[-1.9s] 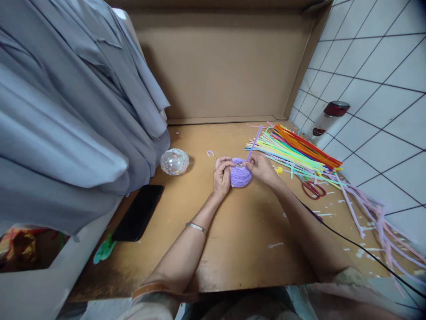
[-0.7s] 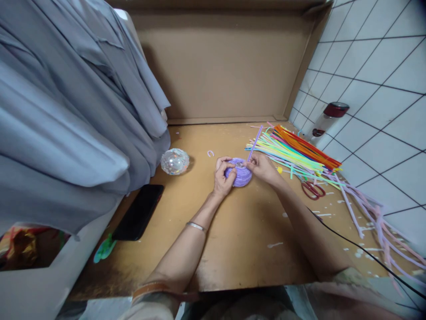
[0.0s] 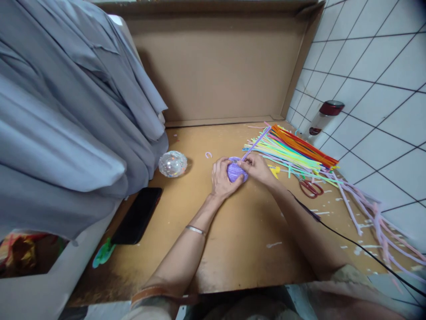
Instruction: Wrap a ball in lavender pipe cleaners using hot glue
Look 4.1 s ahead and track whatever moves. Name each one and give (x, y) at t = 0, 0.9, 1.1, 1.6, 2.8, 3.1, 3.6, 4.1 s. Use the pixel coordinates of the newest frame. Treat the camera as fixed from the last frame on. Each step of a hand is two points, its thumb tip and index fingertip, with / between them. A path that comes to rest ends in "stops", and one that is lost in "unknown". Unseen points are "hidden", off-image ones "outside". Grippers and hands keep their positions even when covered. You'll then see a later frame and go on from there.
ball wrapped in lavender pipe cleaners: (236, 171) (226, 166) (222, 164) (225, 165) (237, 173) stops
yellow hot glue gun: (274, 171) (270, 175) (267, 170) (269, 163) (254, 147) stops
left hand: (244, 175)/(233, 163) (233, 168)/(217, 158) (229, 166)/(213, 157) (233, 168)/(217, 158) (244, 181)/(231, 162) stops
right hand: (238, 163)/(243, 167) (254, 160)/(260, 163) (260, 173)/(271, 170) (269, 168)/(276, 163) (262, 157)/(263, 151) stops

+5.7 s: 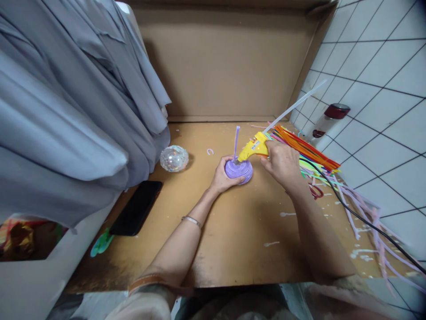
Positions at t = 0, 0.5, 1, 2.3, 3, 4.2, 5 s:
yellow hot glue gun: (256, 147) (255, 147) (256, 146) (254, 146) (254, 147) (264, 164) (273, 185)
right hand: (263, 156)/(264, 152) (264, 157)/(263, 152) (264, 157)/(264, 152) (264, 155)/(263, 150) (263, 155)/(262, 151) (262, 166)/(265, 162) (246, 159)/(245, 161)

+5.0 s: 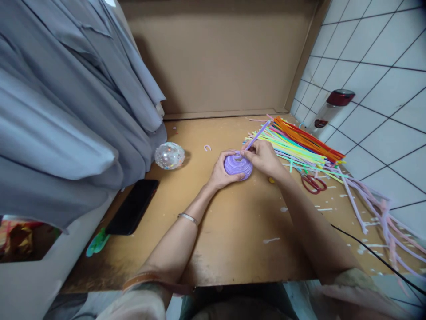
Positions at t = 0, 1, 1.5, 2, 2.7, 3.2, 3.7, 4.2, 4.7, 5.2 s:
left hand: (245, 176)/(235, 155) (245, 177)/(236, 155) (242, 172)/(236, 156) (236, 164)/(235, 157) stops
right hand: (242, 152)/(242, 155) (238, 158)/(244, 162) (239, 160)/(244, 163) (239, 161)/(242, 162) (240, 161)/(243, 163) (236, 163)/(243, 163) (236, 162)/(246, 162) (239, 160)/(245, 159) (241, 161)/(239, 153) (239, 160)/(239, 146)

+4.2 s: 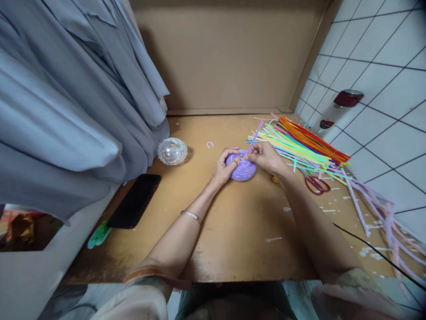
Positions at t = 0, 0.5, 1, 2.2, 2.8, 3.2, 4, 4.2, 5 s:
left hand: (240, 159)/(238, 155) (240, 159)/(239, 155) (239, 158)/(238, 155) (240, 158)/(237, 157) (237, 157)/(238, 158) (249, 172)/(239, 156) (246, 165)/(237, 156) (243, 164)/(238, 155) (247, 171)/(237, 157)
right hand: (243, 158)/(249, 157) (245, 159)/(243, 151) (242, 159)/(243, 144) (243, 158)/(242, 143) (244, 156)/(243, 142) (244, 158)/(244, 143) (244, 153)/(244, 143) (243, 152)/(244, 143) (241, 154)/(244, 146)

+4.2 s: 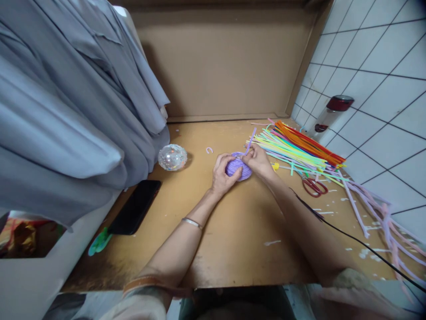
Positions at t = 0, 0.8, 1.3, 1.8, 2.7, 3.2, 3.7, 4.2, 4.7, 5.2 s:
ball wrapped in lavender pipe cleaners: (238, 167) (237, 169) (236, 167) (238, 167) (231, 166) (234, 166) (229, 166) (226, 164) (228, 166) (229, 167)
yellow hot glue gun: (275, 166) (275, 166) (275, 166) (275, 166) (275, 166) (275, 166) (275, 166) (265, 165) (264, 144) (267, 121)
left hand: (241, 168)/(236, 160) (245, 175)/(235, 162) (243, 173)/(232, 157) (248, 178)/(234, 157) (242, 177)/(227, 161) (241, 180)/(228, 158) (239, 175)/(223, 157) (236, 174)/(221, 156) (238, 177)/(224, 157) (239, 179)/(225, 158)
right hand: (241, 157)/(241, 148) (239, 159)/(241, 151) (239, 158)/(242, 151) (239, 157)/(243, 151) (231, 165)/(231, 148) (237, 174)/(236, 156) (236, 160)/(241, 158) (261, 171)/(269, 167) (263, 151)/(269, 149) (255, 133)/(264, 127)

